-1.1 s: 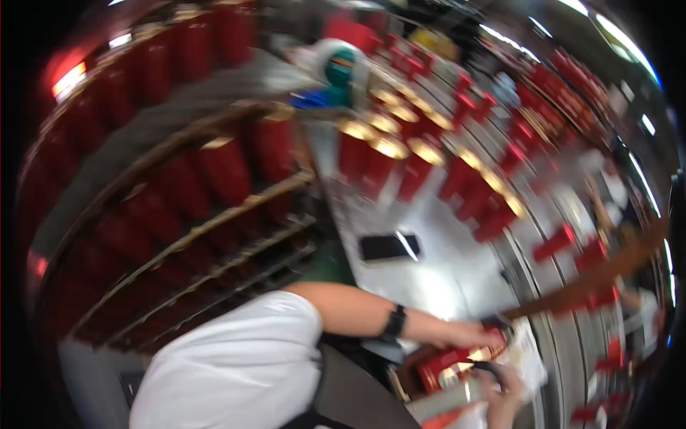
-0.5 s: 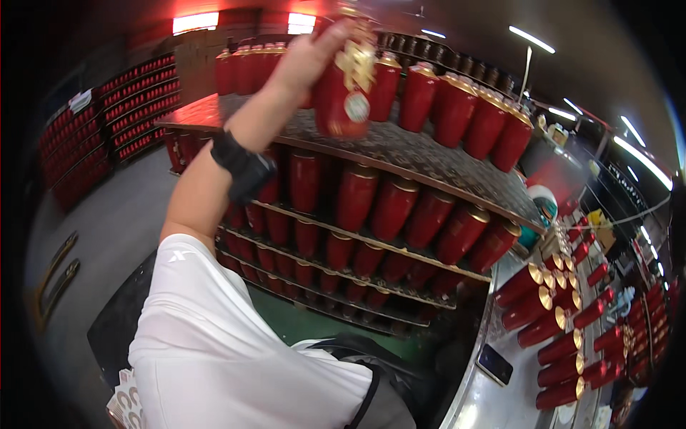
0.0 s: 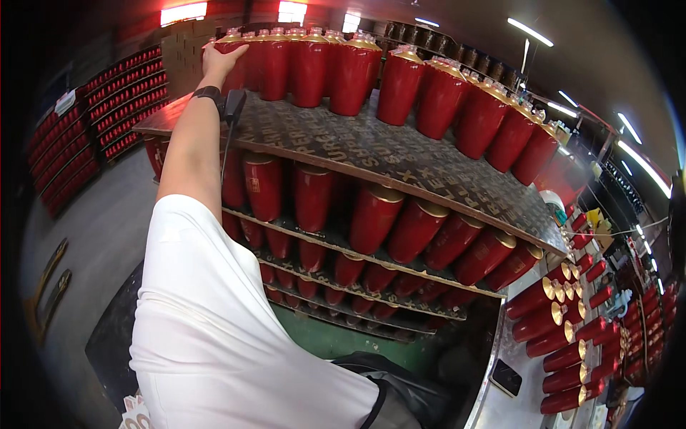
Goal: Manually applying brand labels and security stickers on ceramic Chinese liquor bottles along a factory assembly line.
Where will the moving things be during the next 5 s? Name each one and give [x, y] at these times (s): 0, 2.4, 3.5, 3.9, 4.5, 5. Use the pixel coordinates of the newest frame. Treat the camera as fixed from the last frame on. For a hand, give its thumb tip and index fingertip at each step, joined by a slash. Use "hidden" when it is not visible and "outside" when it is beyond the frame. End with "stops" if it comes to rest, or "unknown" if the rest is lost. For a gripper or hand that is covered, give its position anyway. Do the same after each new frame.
red ceramic liquor bottle: hidden [548, 374] outside outside outside outside
left hand: [246, 48]/[220, 45] [577, 350]/[580, 340] outside outside outside outside

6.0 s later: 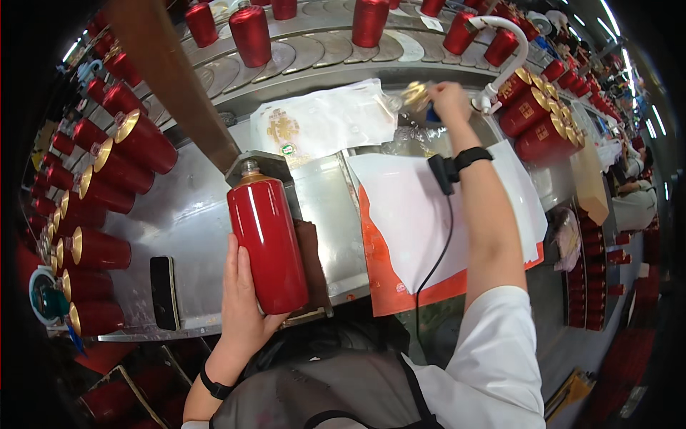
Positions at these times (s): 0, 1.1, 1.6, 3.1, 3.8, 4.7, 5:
red ceramic liquor bottle: [268, 242] [272, 238] [276, 238] [265, 232] [273, 229] stops
blue plastic scraper: [433, 113] [401, 230] [325, 200] [347, 260] [351, 265] [343, 287] [339, 291]
large gold character decal with green seal: [407, 99] [174, 336] [247, 237] [236, 244] [254, 243] stops
left hand: [292, 303]/[244, 245] [301, 293]/[239, 223] [295, 264]/[238, 204] [291, 303]/[228, 206] [292, 289]/[233, 212] [276, 262]/[241, 203] [282, 266]/[239, 207]
right hand: [429, 89]/[433, 90] [328, 206]/[320, 197] [273, 189]/[278, 164] [289, 213]/[291, 208] [303, 230]/[299, 204] [296, 265]/[302, 203] [298, 273]/[301, 209]

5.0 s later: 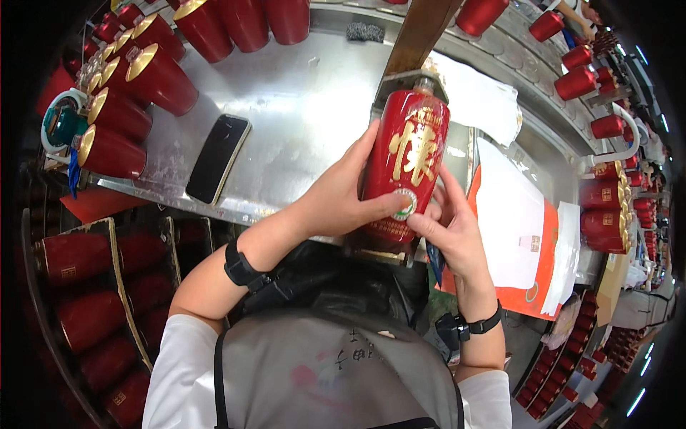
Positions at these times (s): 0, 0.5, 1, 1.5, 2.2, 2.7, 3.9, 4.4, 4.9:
red ceramic liquor bottle: [405, 163] [403, 162] [402, 164] [400, 165] [400, 162] [379, 154] [373, 121] [365, 118] [380, 122]
blue plastic scraper: [434, 257] [437, 249] [459, 133] [470, 71] [456, 160] [384, 198] [323, 190] [354, 244] [412, 392]
large gold character decal with green seal: [413, 161] [410, 160] [410, 161] [408, 162] [406, 156] [386, 152] [378, 119] [371, 107] [387, 112]
left hand: [404, 204]/[381, 121] [400, 202]/[376, 121] [406, 206]/[373, 124] [402, 209]/[370, 125] [397, 199]/[370, 121] [375, 229]/[352, 124] [351, 191]/[342, 121] [343, 169]/[342, 105] [340, 142]/[344, 84]
right hand: [411, 219]/[434, 162] [416, 211]/[436, 159] [456, 102]/[446, 84] [461, 77]/[470, 62] [451, 161]/[449, 146] [404, 211]/[393, 200] [327, 206]/[342, 194] [347, 260]/[357, 245] [431, 389]/[424, 386]

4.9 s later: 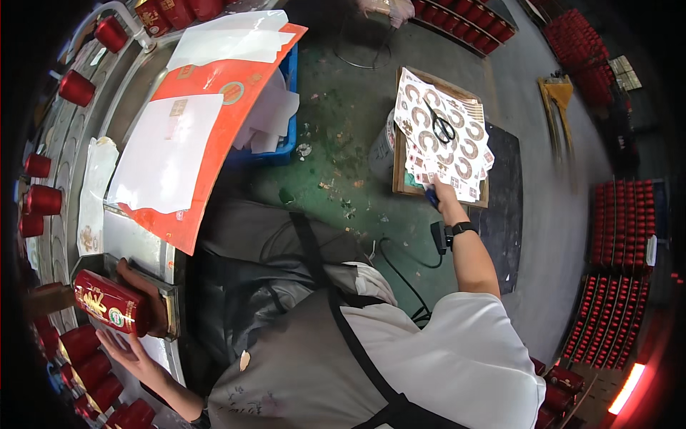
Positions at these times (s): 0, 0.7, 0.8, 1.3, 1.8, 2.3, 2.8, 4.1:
blue plastic scraper: [432, 197] [440, 202] [441, 202] hidden hidden hidden [418, 209] [429, 151]
large gold character decal with green seal: [101, 306] [102, 295] [103, 292] [111, 274] [111, 274] [111, 274] [111, 274] hidden
white decal sheet with gold arcs: [442, 131] [442, 131] [439, 130] [438, 120] [447, 128] [435, 129] [431, 141] [424, 127]
left hand: [124, 334]/[98, 330] [110, 311]/[83, 294] [110, 299]/[84, 279] [154, 229]/[120, 199] [175, 198]/[149, 171] [218, 176]/[203, 143] [290, 193]/[289, 159] [320, 158]/[319, 152]
right hand: [431, 174]/[427, 181] [435, 183]/[448, 170] [436, 183]/[443, 170] [421, 166]/[428, 151] [423, 149]/[424, 136] [428, 161]/[429, 159] [406, 187]/[416, 175] [428, 130]/[430, 133]

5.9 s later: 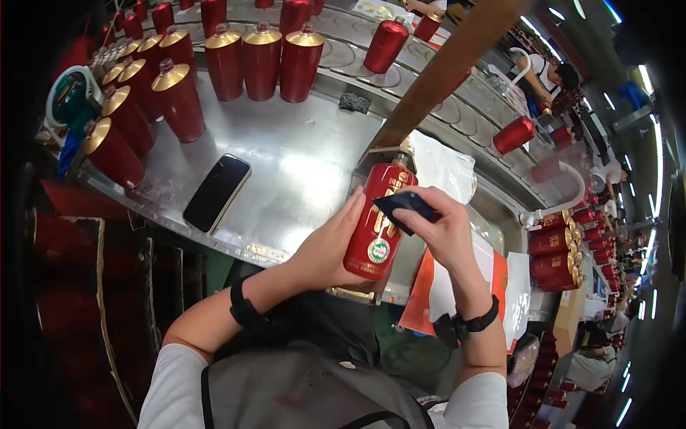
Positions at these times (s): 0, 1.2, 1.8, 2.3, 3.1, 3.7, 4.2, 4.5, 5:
blue plastic scraper: [405, 208] [407, 296] [416, 225] [424, 185] [357, 284] [413, 205] [469, 245] [491, 262] [516, 283]
large gold character decal with green seal: [384, 220] [387, 214] [394, 211] [395, 221] [386, 219] [387, 220] [382, 209] [381, 202] [383, 213]
left hand: [373, 278]/[364, 192] [367, 278]/[363, 193] [371, 274]/[367, 193] [372, 280]/[368, 199] [366, 280]/[363, 192] [369, 281]/[366, 194] [351, 274]/[354, 194] [343, 272]/[351, 194] [352, 279]/[389, 229]
right hand: [424, 193]/[428, 176] [398, 294]/[398, 278] [417, 226]/[422, 211] [428, 198]/[422, 179] [405, 248]/[391, 238] [417, 214]/[409, 201] [381, 240]/[380, 232] [404, 207]/[402, 197] [520, 262]/[513, 267]

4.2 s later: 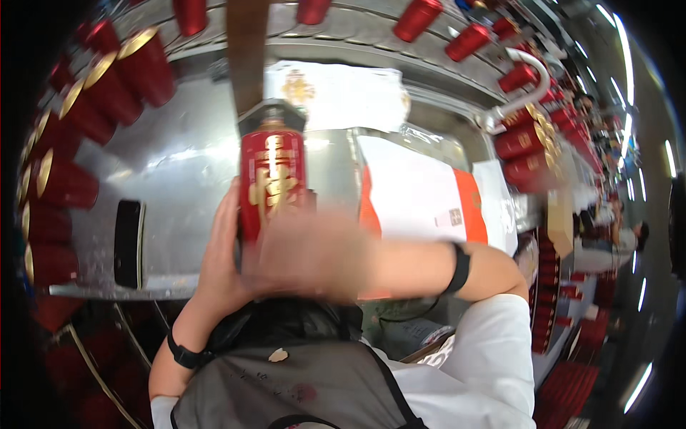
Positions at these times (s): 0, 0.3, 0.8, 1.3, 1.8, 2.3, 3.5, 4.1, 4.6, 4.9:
red ceramic liquor bottle: [272, 193] [266, 189] [272, 202] [275, 204] [277, 210] [283, 204] [280, 207] stops
blue plastic scraper: [411, 185] [451, 193] [492, 203] [471, 196] [472, 184] [471, 174] [339, 222] [337, 213] [338, 219] [334, 222]
large gold character decal with green seal: [274, 188] [262, 181] [267, 194] hidden hidden hidden hidden hidden hidden hidden
small square gold decal: [456, 217] [456, 217] [456, 217] [456, 217] [461, 177] [464, 136] [305, 175] [296, 182] stops
left hand: [280, 270]/[236, 186] [272, 271]/[232, 187] [285, 274]/[288, 212] [288, 272]/[245, 198] [294, 276]/[240, 189] [279, 272]/[248, 178] [295, 221]/[247, 153] [274, 174]/[246, 145] [296, 215]/[243, 147] [294, 207]/[247, 145]
right hand: [287, 228]/[281, 219] [298, 175]/[290, 164] [490, 177]/[482, 184] [448, 177]/[456, 163] [456, 165]/[457, 169] [461, 143]/[462, 143] [294, 177]/[309, 136] [291, 167]/[301, 138] [292, 177]/[302, 138] [290, 180]/[300, 138]

